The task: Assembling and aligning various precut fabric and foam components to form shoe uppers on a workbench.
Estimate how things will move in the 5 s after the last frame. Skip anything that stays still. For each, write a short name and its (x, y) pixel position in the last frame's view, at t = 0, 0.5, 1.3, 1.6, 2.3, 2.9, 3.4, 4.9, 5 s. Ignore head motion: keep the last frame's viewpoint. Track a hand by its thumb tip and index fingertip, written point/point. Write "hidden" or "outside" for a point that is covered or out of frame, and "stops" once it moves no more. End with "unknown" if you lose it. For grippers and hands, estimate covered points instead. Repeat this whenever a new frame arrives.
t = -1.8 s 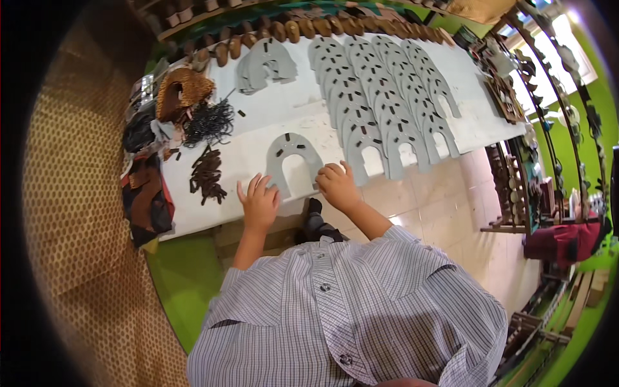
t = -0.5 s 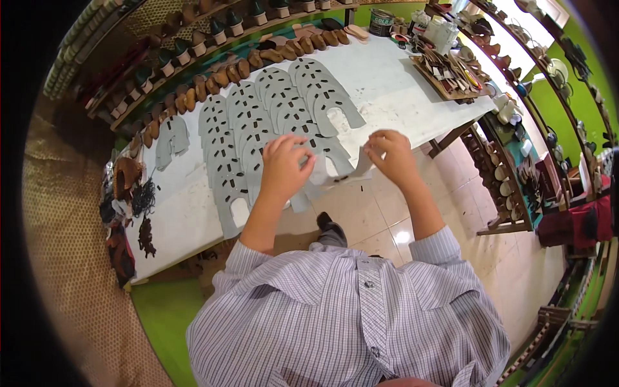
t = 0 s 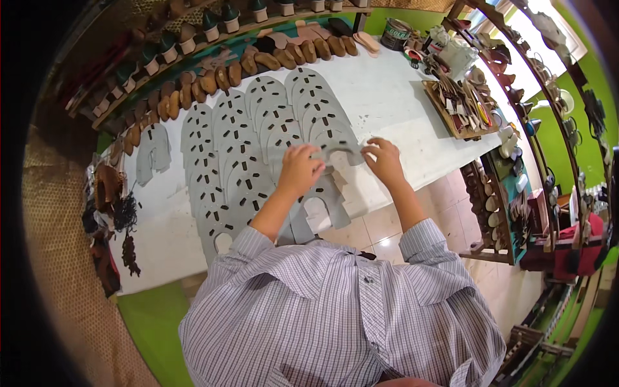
grey U-shaped shoe upper: (154, 139) (154, 139) (154, 139) (154, 139) (154, 139) (154, 139) (155, 141) (165, 214) (164, 213)
left hand: (320, 167)/(317, 165) (329, 191)/(327, 187) (311, 277)/(310, 264) (280, 277)/(276, 265) (175, 228)/(173, 222) (152, 178)/(153, 173) (151, 173)/(150, 171) (182, 252)/(170, 236) (183, 255)/(171, 239)
right hand: (365, 156)/(363, 152) (366, 181)/(365, 175) (324, 261)/(321, 250) (288, 271)/(281, 263) (196, 243)/(193, 238) (183, 175)/(183, 165) (181, 159)/(180, 157) (185, 248)/(183, 228) (186, 249)/(183, 230)

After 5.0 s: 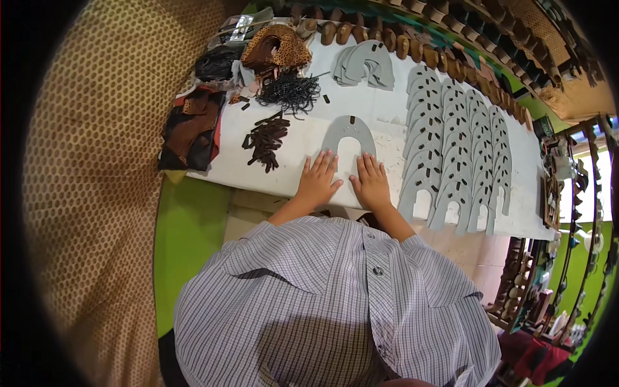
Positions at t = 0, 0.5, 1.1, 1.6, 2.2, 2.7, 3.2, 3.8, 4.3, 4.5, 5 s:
small dark brown strip: hidden hidden (256, 143) (322, 156) (343, 144) (358, 135) (359, 136) stops
left hand: (339, 181)/(334, 156) (311, 167)/(311, 159) (261, 147)/(256, 146) (310, 159)/(309, 157) (338, 153)/(336, 144) (341, 135)/(335, 122) (347, 137)/(340, 130) (355, 135)/(348, 133) stops
right hand: (351, 178)/(360, 157) (352, 177)/(360, 158) (353, 177)/(360, 158) (351, 177)/(354, 161) (362, 148)/(362, 146) stops

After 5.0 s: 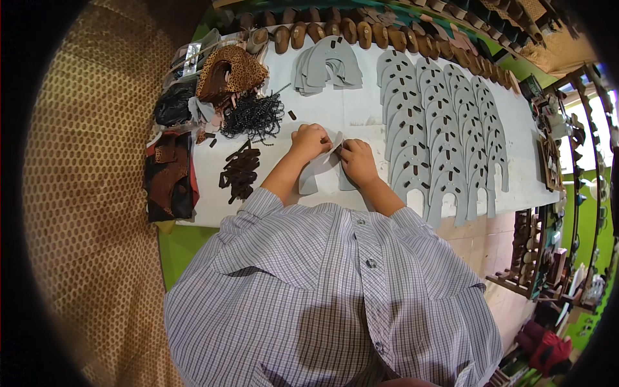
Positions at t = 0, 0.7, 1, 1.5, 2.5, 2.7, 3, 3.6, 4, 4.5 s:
left hand: (330, 148)/(327, 144) (333, 157)/(332, 151) (332, 159)/(333, 152) (328, 145)/(325, 145) (327, 144)/(322, 145) (327, 144)/(322, 145) (329, 146)/(326, 147) (325, 153)/(313, 131) (341, 171)/(332, 149) (323, 135)/(323, 131)

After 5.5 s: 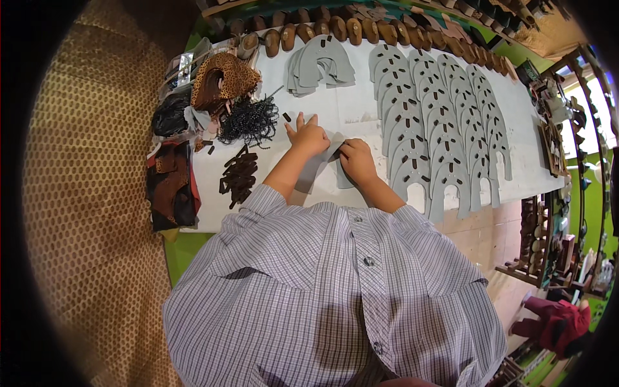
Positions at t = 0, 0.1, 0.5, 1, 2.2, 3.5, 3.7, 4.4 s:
grey U-shaped shoe upper: (332, 145) (331, 145) (328, 142) (327, 141) (323, 139) stops
right hand: (342, 154)/(340, 150) (341, 154)/(339, 150) (337, 154)/(333, 146) (336, 155)/(333, 147) (336, 155)/(331, 145) (334, 156)/(334, 147) (339, 151)/(339, 142) (279, 171)/(280, 167)

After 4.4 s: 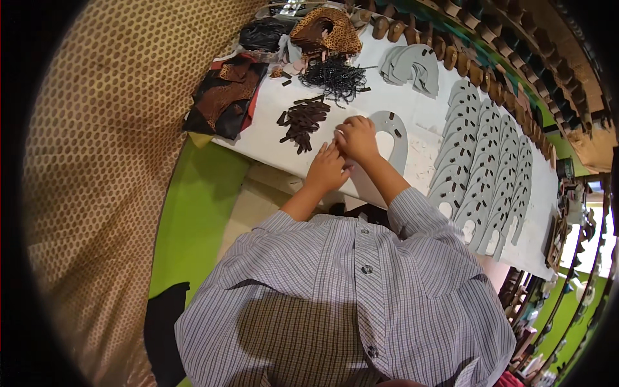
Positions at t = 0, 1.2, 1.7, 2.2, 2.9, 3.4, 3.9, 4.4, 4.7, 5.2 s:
small dark brown strip: (338, 138) (369, 138) (374, 127) (375, 127) (376, 119) (376, 126) stops
left hand: (350, 167)/(349, 151) (366, 142)/(364, 138) (368, 131)/(364, 129) (372, 132)/(374, 128) (374, 134)/(378, 131) (370, 131)/(376, 131) (367, 135)/(375, 133) (363, 135)/(370, 133) (366, 132)/(372, 125) (367, 132)/(375, 125)
right hand: (339, 134)/(340, 131) (372, 147)/(374, 145) (392, 138)/(393, 130) (383, 129)/(387, 119) (382, 132)/(388, 131) (381, 131)/(383, 130) (384, 120)/(388, 129) (382, 129)/(382, 129) (384, 128)/(383, 128) (385, 124)/(387, 124)

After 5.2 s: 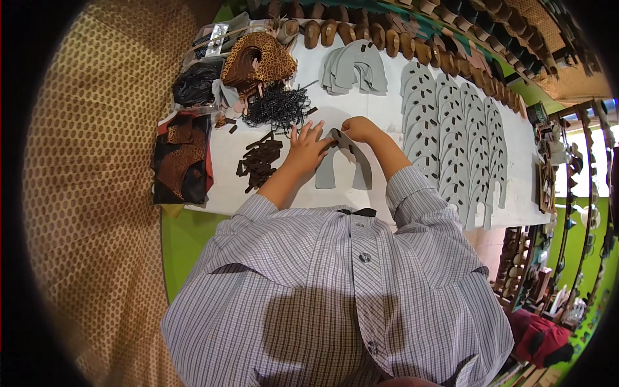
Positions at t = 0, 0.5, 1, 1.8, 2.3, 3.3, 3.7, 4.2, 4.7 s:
grey U-shaped shoe upper: (341, 140) (343, 140) (344, 140) (343, 138) (345, 138) (346, 140) (350, 142) (446, 228) (502, 215)
left hand: (325, 152)/(332, 142) (324, 153)/(334, 144) (324, 159)/(327, 145) (325, 163)/(330, 146) (330, 180)/(329, 157) (318, 189)/(319, 183) (322, 183)/(321, 182) (431, 200)/(431, 198) (508, 196)/(506, 195)
right hand: (341, 135)/(343, 133) (333, 139)/(344, 142) (357, 139)/(358, 133) (359, 159)/(356, 146) (359, 158)/(358, 144) (361, 187)/(364, 179) (365, 189)/(366, 182) (464, 235)/(468, 233) (521, 220)/(524, 218)

